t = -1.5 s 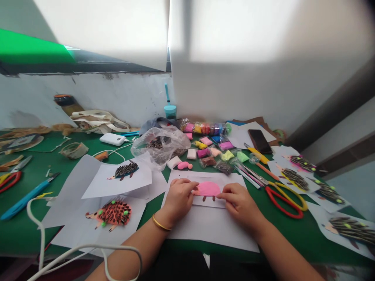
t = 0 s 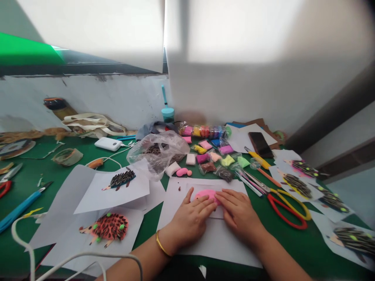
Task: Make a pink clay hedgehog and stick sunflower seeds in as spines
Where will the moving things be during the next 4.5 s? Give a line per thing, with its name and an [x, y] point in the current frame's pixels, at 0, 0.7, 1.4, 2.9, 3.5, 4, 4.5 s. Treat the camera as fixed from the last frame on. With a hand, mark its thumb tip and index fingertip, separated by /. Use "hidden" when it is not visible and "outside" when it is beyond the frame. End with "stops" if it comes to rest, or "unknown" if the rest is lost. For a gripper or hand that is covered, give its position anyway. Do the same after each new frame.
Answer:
left hand: [205, 216]/[218, 205] [209, 219]/[219, 206] [203, 207]/[211, 203] [169, 147]/[166, 143] [168, 131]/[166, 129] [152, 131]/[156, 131] [158, 147]/[155, 149]
right hand: [226, 207]/[214, 197] [224, 207]/[213, 199] [227, 202]/[218, 194] [243, 198]/[232, 190] [239, 200]/[229, 195] [238, 200]/[229, 195] [232, 204]/[223, 193]

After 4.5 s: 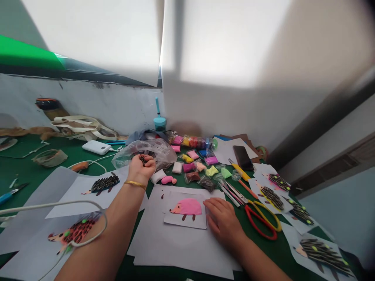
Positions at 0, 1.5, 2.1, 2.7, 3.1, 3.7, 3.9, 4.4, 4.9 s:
handful of sunflower seeds: [144, 159] [171, 193] [169, 194] stops
sunflower seed: hidden hidden [189, 192] [184, 202] stops
left hand: [145, 155]/[142, 156] [176, 181]/[175, 189] [177, 180]/[174, 192] stops
right hand: [211, 215]/[203, 204] [204, 196]/[199, 189] [190, 193]/[190, 193] [189, 200]/[186, 204] stops

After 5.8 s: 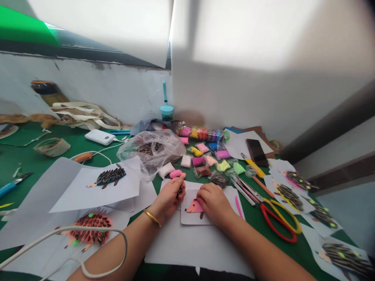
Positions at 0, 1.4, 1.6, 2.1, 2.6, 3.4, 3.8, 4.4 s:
sunflower seed: hidden hidden hidden hidden [202, 189] [197, 197] stops
left hand: [186, 174]/[183, 185] [187, 175]/[183, 186] [186, 174]/[183, 186] [184, 174]/[186, 188] [190, 181]/[189, 192] [189, 180]/[187, 189] stops
right hand: [199, 196]/[198, 200] [197, 198]/[199, 201] [197, 199]/[199, 200] [198, 195]/[193, 191] [205, 189]/[200, 187] [201, 194]/[198, 196] stops

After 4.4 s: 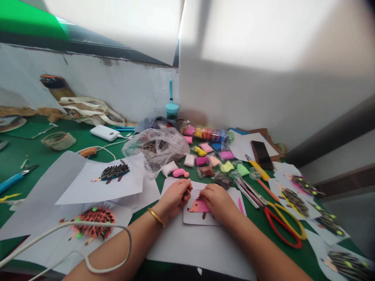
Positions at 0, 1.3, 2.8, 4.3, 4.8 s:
left hand: [193, 179]/[190, 188] [193, 178]/[190, 188] [188, 178]/[192, 184] [182, 175]/[184, 182] [182, 175]/[184, 182]
right hand: [203, 195]/[200, 198] [205, 196]/[199, 194] [199, 185]/[194, 185] [208, 193]/[205, 193] [204, 194]/[201, 196]

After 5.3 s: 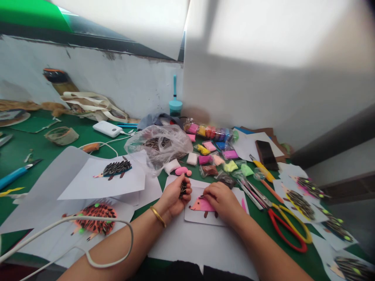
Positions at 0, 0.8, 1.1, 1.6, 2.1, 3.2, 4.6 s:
right hand: [205, 193]/[204, 197] [205, 193]/[203, 197] [212, 195]/[203, 194] [207, 194]/[202, 196] [206, 193]/[201, 196] [210, 194]/[204, 193] [214, 196]/[209, 196]

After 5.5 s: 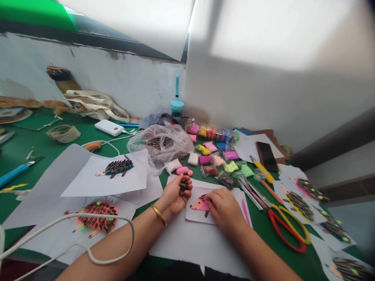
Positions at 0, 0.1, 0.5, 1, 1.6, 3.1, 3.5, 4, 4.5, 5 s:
left hand: [185, 175]/[187, 178] [185, 175]/[187, 178] [185, 175]/[188, 178] [185, 174]/[188, 178] [199, 185]/[201, 190] [193, 205]/[198, 202] [194, 205]/[198, 202] [196, 207]/[201, 203] [196, 207]/[199, 205] [195, 202]/[200, 198]

